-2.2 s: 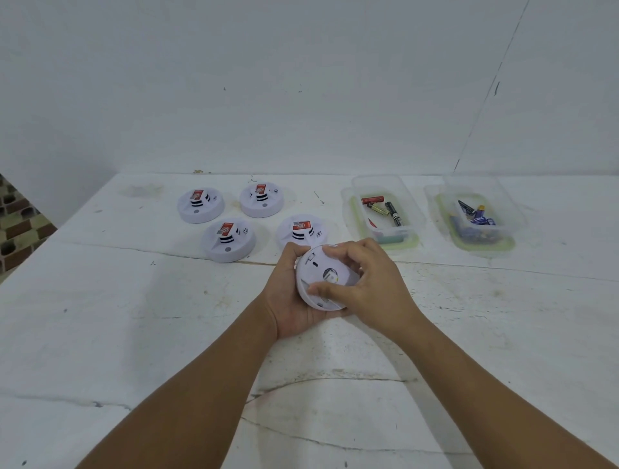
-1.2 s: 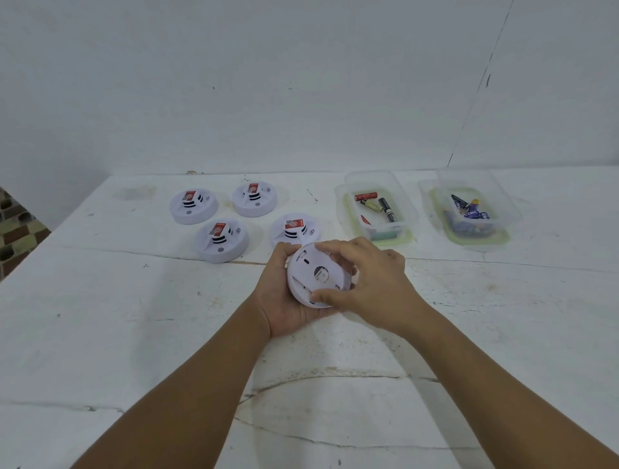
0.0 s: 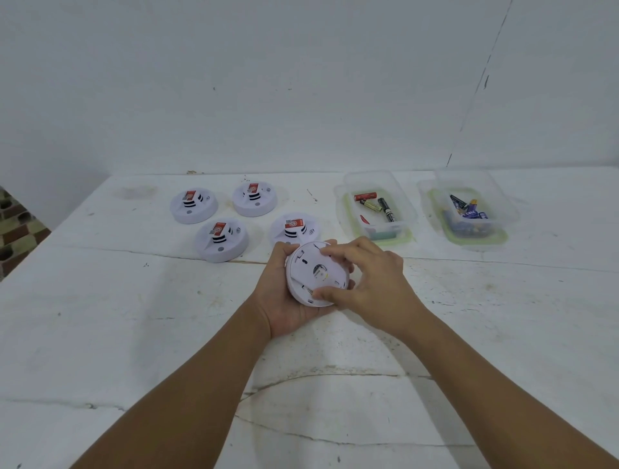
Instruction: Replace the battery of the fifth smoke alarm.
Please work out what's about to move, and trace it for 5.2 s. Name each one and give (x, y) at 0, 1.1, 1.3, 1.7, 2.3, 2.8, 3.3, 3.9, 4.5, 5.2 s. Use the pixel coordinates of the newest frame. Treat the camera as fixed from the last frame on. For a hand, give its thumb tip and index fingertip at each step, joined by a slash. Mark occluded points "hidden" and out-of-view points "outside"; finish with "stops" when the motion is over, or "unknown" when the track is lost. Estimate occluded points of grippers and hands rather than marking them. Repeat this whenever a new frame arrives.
white round smoke alarm: (317, 275) (318, 276) (318, 277) (319, 277) (331, 276) (335, 271) (336, 263) (328, 263) stops
left hand: (308, 246)/(337, 246) (312, 244)/(343, 254) (313, 244)/(342, 254) (313, 246)/(343, 256) (338, 229)/(326, 230) (308, 258)/(313, 256) (312, 259)/(321, 271) (309, 255)/(313, 247) (307, 262)/(315, 260) (307, 260)/(316, 257)
right hand: (313, 292)/(317, 250) (305, 274)/(333, 255) (306, 275)/(334, 256) (305, 276)/(334, 257) (342, 252)/(328, 252) (360, 252)/(353, 247) (358, 256)/(352, 236) (354, 267)/(347, 245) (344, 289)/(355, 238) (341, 289)/(357, 238)

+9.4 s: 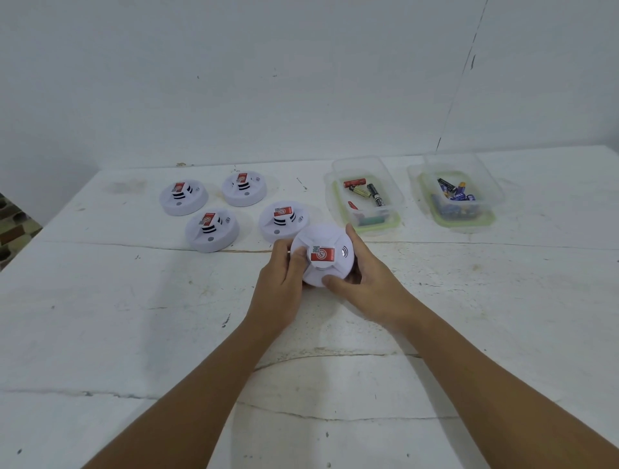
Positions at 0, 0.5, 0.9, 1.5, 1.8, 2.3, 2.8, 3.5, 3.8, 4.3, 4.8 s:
right hand: (322, 281)/(340, 229) (321, 280)/(339, 225) (322, 282)/(341, 225) (322, 281)/(342, 222) (322, 282)/(343, 223) (326, 283)/(344, 223) (331, 271)/(343, 221) stops

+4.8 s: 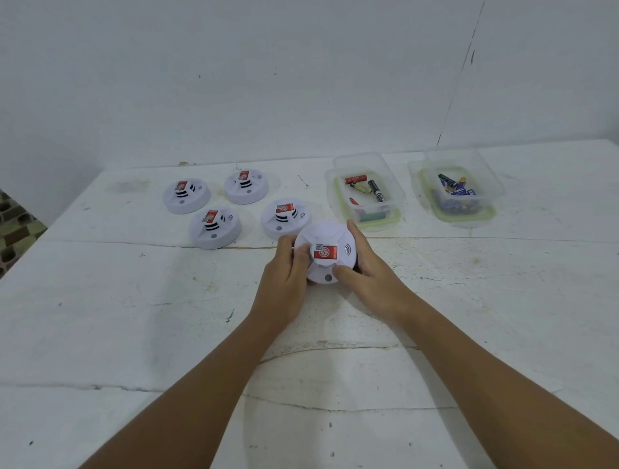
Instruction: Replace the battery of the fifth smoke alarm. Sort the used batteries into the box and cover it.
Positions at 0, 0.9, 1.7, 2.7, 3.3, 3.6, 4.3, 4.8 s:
white round smoke alarm: (326, 251) (326, 252) (291, 186) (302, 179) stops
clear plastic box with red and green batteries: (368, 188) (368, 188) (368, 188) (368, 188) (368, 188) (365, 187) (365, 213) (349, 232)
clear lid with green rim: (367, 202) (367, 202) (367, 202) (367, 202) (367, 202) (364, 201) (362, 230) (353, 256)
left hand: (303, 244)/(309, 247) (303, 245)/(309, 246) (268, 176)/(273, 178) (280, 180)/(283, 178) (340, 182)/(329, 196) (356, 196)/(350, 218) (330, 223)/(330, 236) (317, 240)/(309, 247)
right hand: (331, 269)/(341, 220) (330, 268)/(343, 218) (277, 216)/(308, 155) (318, 176)/(318, 167) (381, 188)/(386, 188) (380, 191)/(384, 209) (378, 203)/(396, 187) (400, 215)/(405, 227)

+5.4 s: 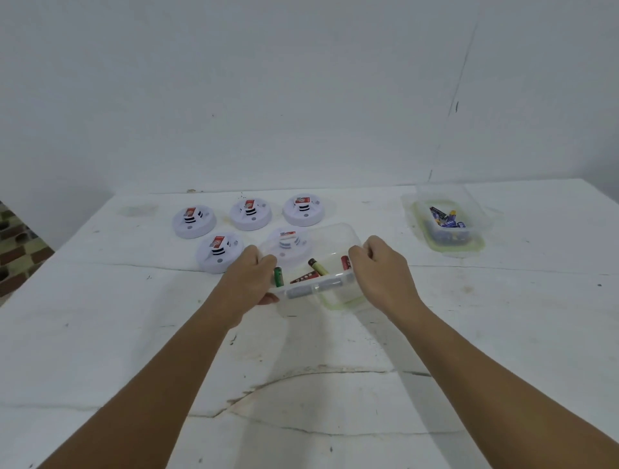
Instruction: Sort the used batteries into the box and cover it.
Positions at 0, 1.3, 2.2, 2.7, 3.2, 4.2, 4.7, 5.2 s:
clear plastic box with red and green batteries: (311, 261) (244, 309) (244, 309) (244, 309) (244, 309) (238, 306) stops
clear lid with green rim: (350, 286) (354, 271) (377, 247) (291, 262) (247, 290) (249, 287) (249, 288) (247, 292)
left hand: (267, 256)/(266, 267) (336, 298)/(342, 281) (337, 241)/(336, 254) (246, 229)/(248, 232) (205, 274)/(203, 261) (199, 276)/(196, 281) (203, 273)/(198, 278) (196, 273)/(197, 279)
right hand: (356, 250)/(367, 263) (362, 301)/(355, 288) (418, 236)/(427, 219) (325, 229)/(327, 226) (277, 254)/(279, 253) (277, 255)/(279, 264) (276, 249)/(284, 266) (282, 256)/(275, 264)

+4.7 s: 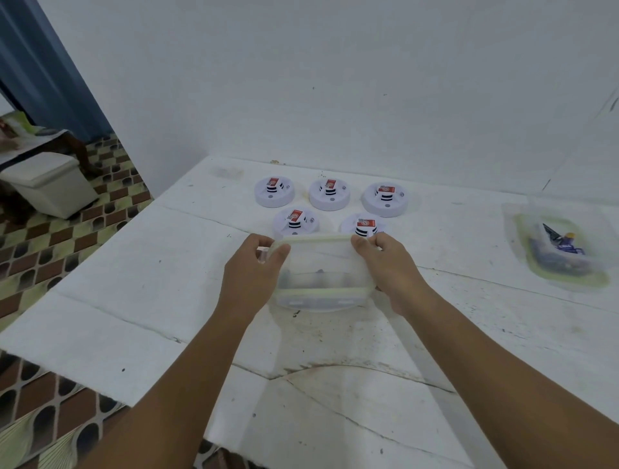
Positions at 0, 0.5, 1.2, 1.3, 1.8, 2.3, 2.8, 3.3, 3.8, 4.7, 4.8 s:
clear plastic box with red and green batteries: (322, 282) (320, 284) (318, 285) (318, 286) (319, 288) (322, 292) (317, 292) (317, 299) (319, 297) stops
clear lid with green rim: (322, 265) (320, 269) (318, 269) (317, 269) (315, 271) (317, 270) (311, 269) (309, 280) stops
left hand: (282, 241)/(276, 244) (276, 240)/(275, 245) (275, 254)/(285, 268) (273, 255)/(286, 261) (271, 255)/(286, 258) (272, 254)/(287, 264) (293, 291)/(279, 305) (275, 270)/(264, 266) (291, 283)/(270, 268) (289, 290)/(299, 279) (290, 288)/(302, 278)
right hand: (356, 232)/(360, 251) (360, 241)/(351, 248) (362, 239)/(347, 260) (360, 238)/(348, 257) (363, 247)/(370, 256) (363, 259)/(357, 285) (340, 245)/(343, 222) (333, 265)/(337, 284) (338, 266)/(336, 293) (341, 264)/(330, 278) (341, 264)/(330, 273)

